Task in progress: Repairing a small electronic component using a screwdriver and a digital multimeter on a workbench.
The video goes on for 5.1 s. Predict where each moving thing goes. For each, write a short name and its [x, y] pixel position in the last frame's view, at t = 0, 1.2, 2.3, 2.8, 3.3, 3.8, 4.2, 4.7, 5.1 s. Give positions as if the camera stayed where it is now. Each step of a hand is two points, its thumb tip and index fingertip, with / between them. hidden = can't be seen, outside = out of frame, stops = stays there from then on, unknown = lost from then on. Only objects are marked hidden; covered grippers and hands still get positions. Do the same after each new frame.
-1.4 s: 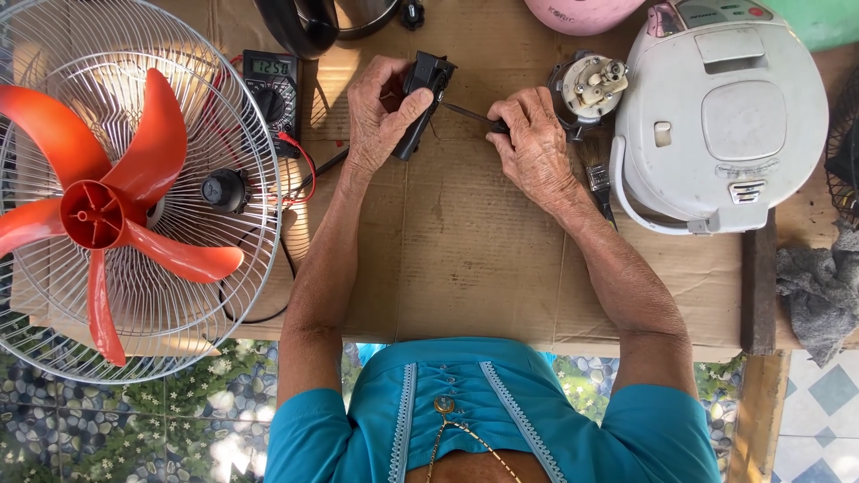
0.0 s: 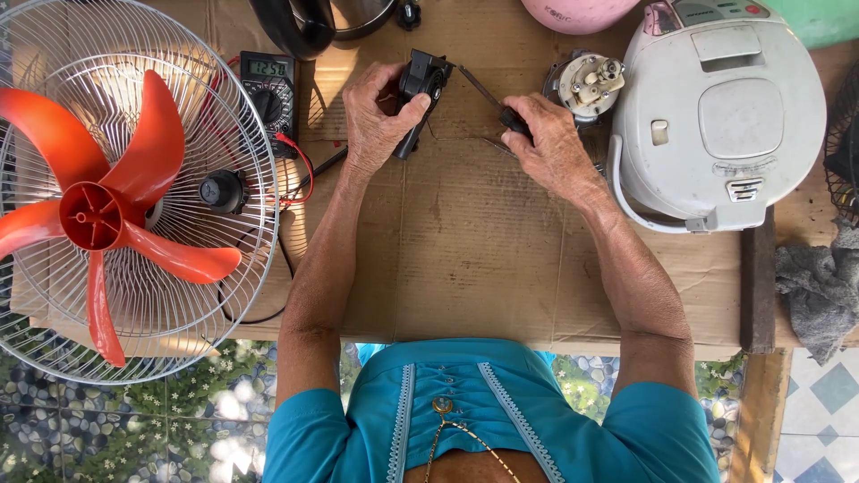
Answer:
black plastic motor housing: [420, 94] [420, 93] [424, 89] [423, 87] [423, 88] [421, 89] [417, 83] [392, 84] [392, 84]
black-handled screwdriver: [509, 115] [502, 118] [506, 115] [508, 112] [503, 116] [501, 119] [494, 139] stops
left hand: [428, 94]/[415, 74] [423, 91]/[413, 62] [433, 108]/[422, 68] [433, 104]/[422, 69] [432, 106]/[421, 68] [429, 104]/[414, 64] [422, 94]/[392, 55] [325, 150]/[315, 123] [306, 128]/[270, 86]
right hand: [509, 127]/[504, 101] [506, 127]/[510, 124] [509, 117]/[514, 127] [512, 126]/[526, 104] [512, 126]/[522, 114] [515, 124]/[525, 124] [507, 163]/[514, 140] stops

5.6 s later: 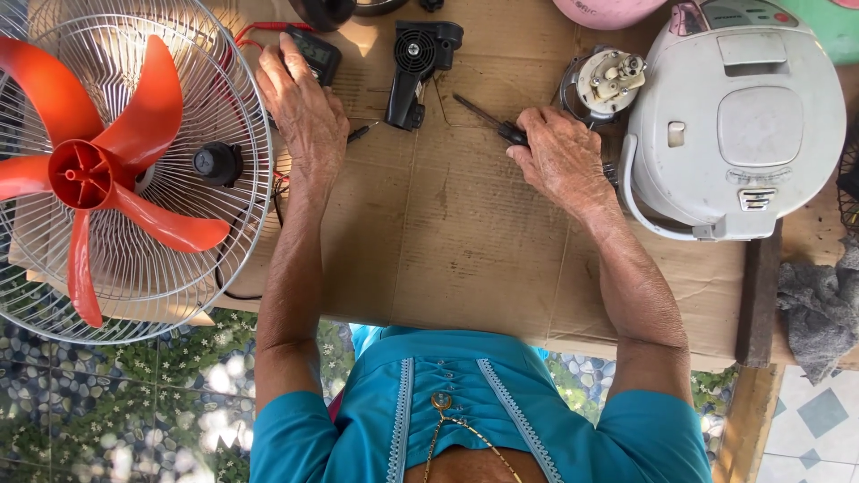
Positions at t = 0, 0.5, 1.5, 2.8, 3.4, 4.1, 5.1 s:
black digital multimeter: [298, 75] [325, 105] [336, 106] [336, 108] [337, 114] stops
left hand: [328, 101]/[285, 40] [348, 128]/[322, 65] [368, 145]/[315, 92] [351, 125]/[294, 84] [309, 131]/[302, 91] stops
right hand: [514, 157]/[528, 134] [514, 156]/[529, 135] [394, 91]/[378, 92] [344, 123]/[355, 125] [335, 127]/[356, 133] [339, 130]/[354, 131] [337, 134]/[350, 127]

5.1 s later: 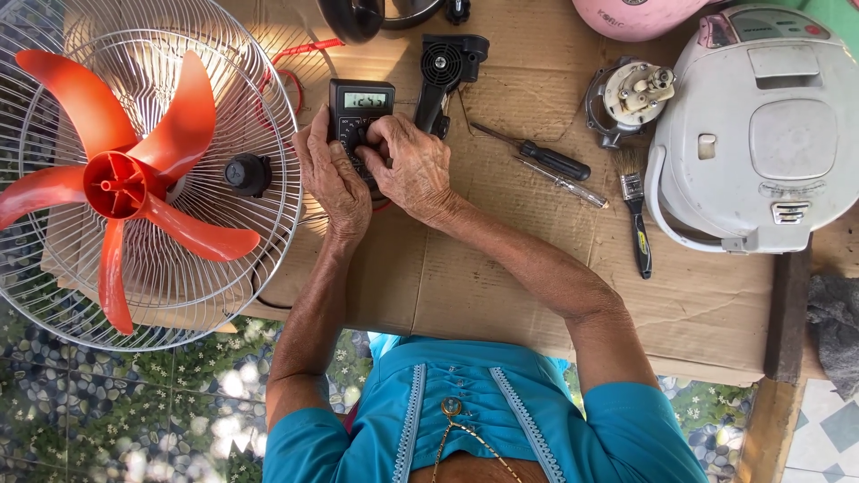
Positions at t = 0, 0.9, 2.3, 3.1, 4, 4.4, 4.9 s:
left hand: [331, 144]/[326, 106] [330, 144]/[323, 105] [328, 144]/[322, 105] [326, 146]/[322, 107] [325, 148]/[321, 108] [324, 147]/[319, 106] [345, 133]/[324, 99]

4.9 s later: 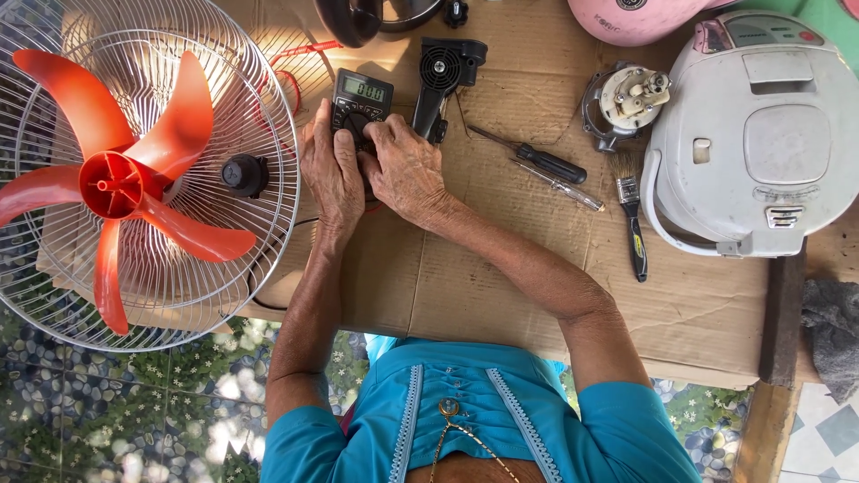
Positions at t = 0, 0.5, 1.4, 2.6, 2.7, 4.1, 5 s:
black plastic motor housing: [440, 79] [440, 79] [440, 79] [448, 118] [451, 122] [446, 117] [452, 121]
black-handled screwdriver: [526, 152] [526, 152] [531, 153] [614, 137] [611, 134] [550, 143] [539, 160]
left hand: [344, 134]/[324, 100] [366, 151]/[343, 96] [442, 114]/[416, 63] [419, 117]/[484, 113] [423, 119]/[482, 126] [467, 135]/[433, 114] [467, 144]/[434, 113]
right hand: [361, 156]/[366, 135] [357, 150]/[348, 129] [542, 176]/[564, 163] [650, 134]/[661, 123] [659, 143]/[668, 127] [571, 158]/[580, 136] [547, 164]/[550, 159]

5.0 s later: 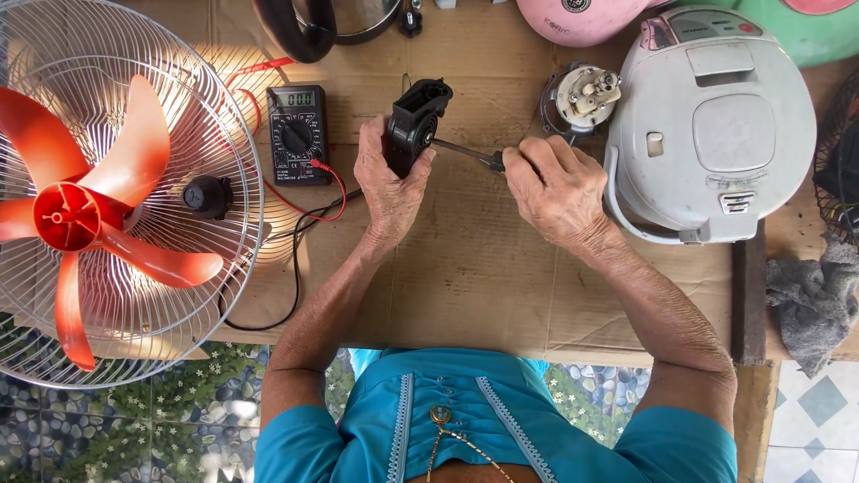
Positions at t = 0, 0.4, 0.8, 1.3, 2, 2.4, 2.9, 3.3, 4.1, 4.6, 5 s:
black plastic motor housing: [413, 127] [407, 124] [400, 123] [404, 122] [401, 121] [410, 121] [407, 118] [416, 112] [427, 94] [423, 108] [419, 111]
black-handled screwdriver: [499, 161] [494, 165] [488, 164] [488, 168] [488, 154] [501, 147] [492, 156] [500, 145] [506, 141] [508, 147] [503, 156]
left hand: [431, 149]/[394, 121] [426, 146]/[389, 120] [421, 145]/[384, 122] [424, 142]/[387, 119] [418, 142]/[382, 118] [424, 144]/[389, 116] [422, 143]/[389, 114] [429, 133]/[395, 100] [438, 122]/[411, 93] [433, 141]/[408, 106] [429, 141]/[400, 108]
right hand: [508, 164]/[511, 160] [496, 165]/[500, 172] [492, 174]/[502, 159] [497, 168]/[490, 186] [483, 163]/[507, 142] [502, 141]/[508, 140] [492, 166]/[493, 145] [501, 144]/[504, 122] [517, 146]/[511, 144] [525, 153]/[528, 151] [496, 165]/[519, 157]

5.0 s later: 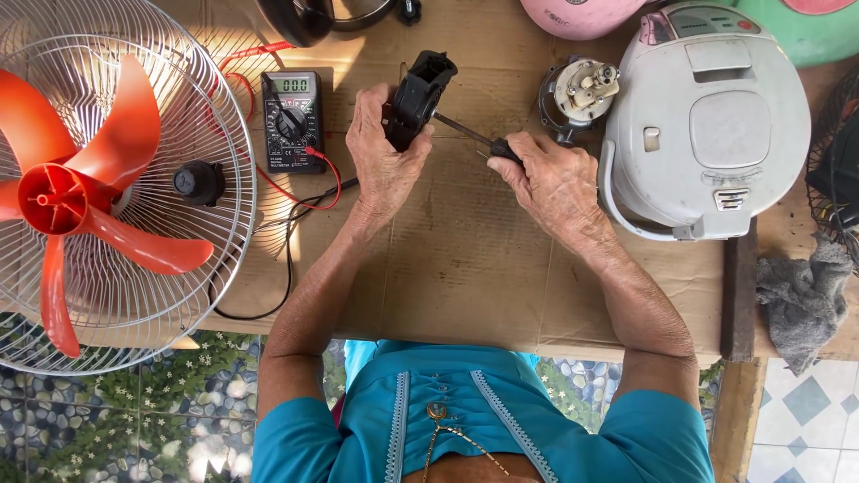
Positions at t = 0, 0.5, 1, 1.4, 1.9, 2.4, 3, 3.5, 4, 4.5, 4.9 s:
black plastic motor housing: [416, 101] [417, 107] [421, 107] [418, 106] [418, 109] [418, 110] [419, 110] [418, 109] [419, 110] [417, 101] [420, 72]
black-handled screwdriver: [501, 148] [505, 144] [505, 139] [503, 148] [505, 147] [502, 145] [503, 141] [503, 141] [504, 143] [506, 130] [501, 105]
left hand: [426, 131]/[397, 96] [428, 134]/[401, 100] [433, 136]/[405, 105] [430, 135]/[402, 106] [430, 137]/[402, 104] [430, 134]/[402, 102] [430, 134]/[403, 103] [431, 135]/[403, 105] [431, 135]/[402, 104] [428, 123]/[398, 93] [427, 102]/[399, 68]
right hand: [493, 156]/[516, 149] [499, 147]/[515, 133] [500, 145]/[508, 134] [501, 155]/[509, 144] [504, 150]/[515, 140] [498, 150]/[503, 135] [498, 143]/[505, 132] [495, 145]/[500, 128] [492, 143]/[498, 131] [493, 131]/[497, 110] [481, 107]/[497, 91]

